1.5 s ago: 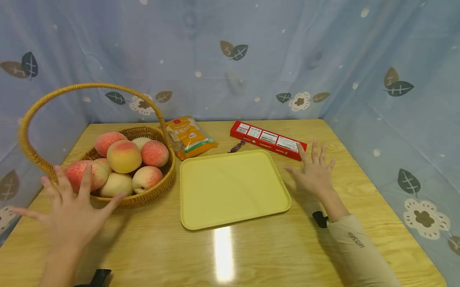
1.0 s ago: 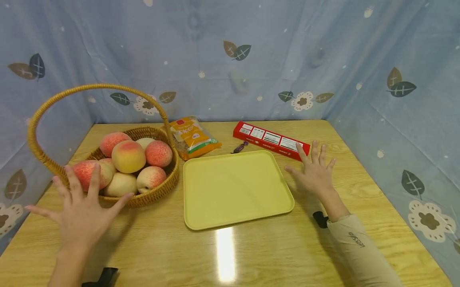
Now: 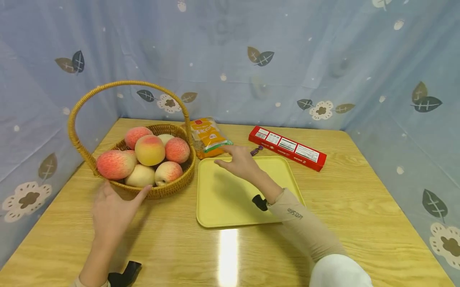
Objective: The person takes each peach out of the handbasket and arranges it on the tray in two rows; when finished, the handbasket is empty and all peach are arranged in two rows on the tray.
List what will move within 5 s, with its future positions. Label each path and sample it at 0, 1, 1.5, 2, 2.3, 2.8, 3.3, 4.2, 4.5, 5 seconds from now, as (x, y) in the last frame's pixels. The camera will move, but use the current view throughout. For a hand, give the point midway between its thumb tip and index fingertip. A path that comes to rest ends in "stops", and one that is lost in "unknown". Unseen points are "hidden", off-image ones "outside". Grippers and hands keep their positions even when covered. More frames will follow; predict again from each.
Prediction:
red-pink peach: (116, 164) (114, 165) (114, 163) (130, 152) (158, 150) (210, 146) (213, 161) (210, 163) stops
right hand: (217, 155) (111, 161) (110, 161) (129, 148) (163, 144) (213, 142) (213, 159) (214, 162) (211, 162) (182, 149)

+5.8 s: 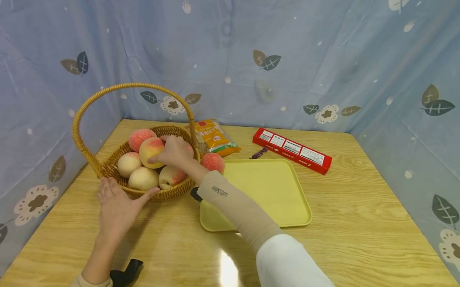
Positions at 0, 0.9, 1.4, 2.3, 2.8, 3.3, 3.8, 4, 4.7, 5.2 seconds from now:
yellow peach with red blush: (153, 152) (159, 146) (184, 154) (233, 157) (240, 158) (237, 165) stops
right hand: (153, 150) (161, 143) (187, 151) (234, 154) (240, 156) (238, 164) (239, 166) (236, 163) (179, 162) (173, 153)

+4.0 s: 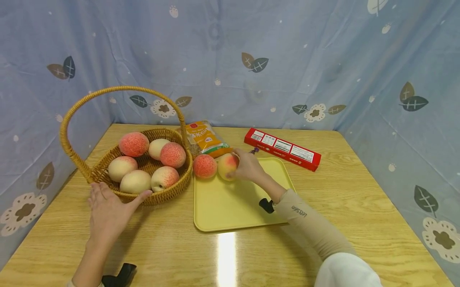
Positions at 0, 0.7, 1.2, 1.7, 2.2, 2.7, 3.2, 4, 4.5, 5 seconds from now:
red-pink peach: (172, 155) (172, 155) (170, 155) (171, 155) (170, 153) (173, 156) (202, 152) (248, 159) (264, 157) (259, 161)
right hand: (229, 163) (171, 164) (165, 155) (168, 155) (169, 153) (174, 154) (208, 147) (256, 155) (272, 154) (261, 161)

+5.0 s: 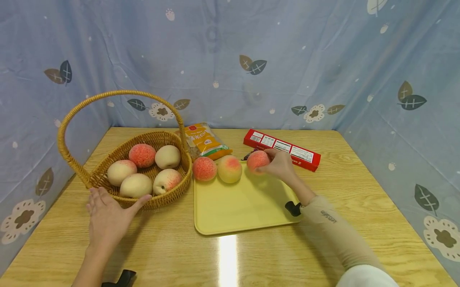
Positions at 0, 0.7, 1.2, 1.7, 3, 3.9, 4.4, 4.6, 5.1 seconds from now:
cream peach with pink blush: (167, 182) (167, 182) (167, 182) (167, 182) (164, 182) (162, 179) (170, 167) (181, 163) (214, 157)
right hand: (260, 162) (256, 162) (257, 162) (253, 163) (168, 175) (158, 176) (175, 159) (186, 156) (222, 152)

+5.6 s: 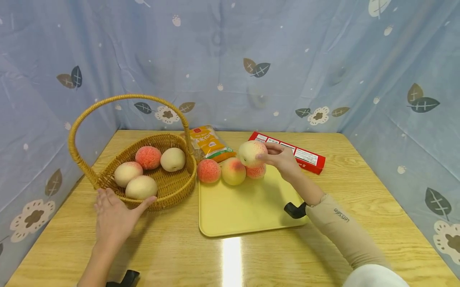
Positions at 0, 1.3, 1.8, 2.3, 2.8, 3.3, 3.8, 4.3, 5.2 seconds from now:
cream peach with pink blush: (252, 154) (282, 160) (279, 161) (277, 165) (277, 167) (275, 164) stops
right hand: (261, 151) (288, 157) (282, 160) (279, 165) (279, 166) (278, 161) (254, 146) (187, 160) (140, 188)

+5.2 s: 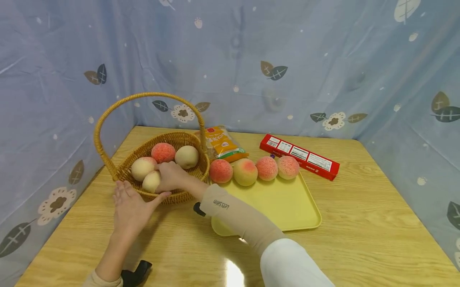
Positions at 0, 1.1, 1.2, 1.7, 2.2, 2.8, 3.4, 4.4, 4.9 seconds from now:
pale cream peach: (155, 182) (192, 166) (199, 168) (221, 179) (225, 199) (220, 199) stops
right hand: (154, 183) (193, 166) (199, 167) (222, 177) (225, 199) (220, 198) (221, 191) (178, 152) (178, 149)

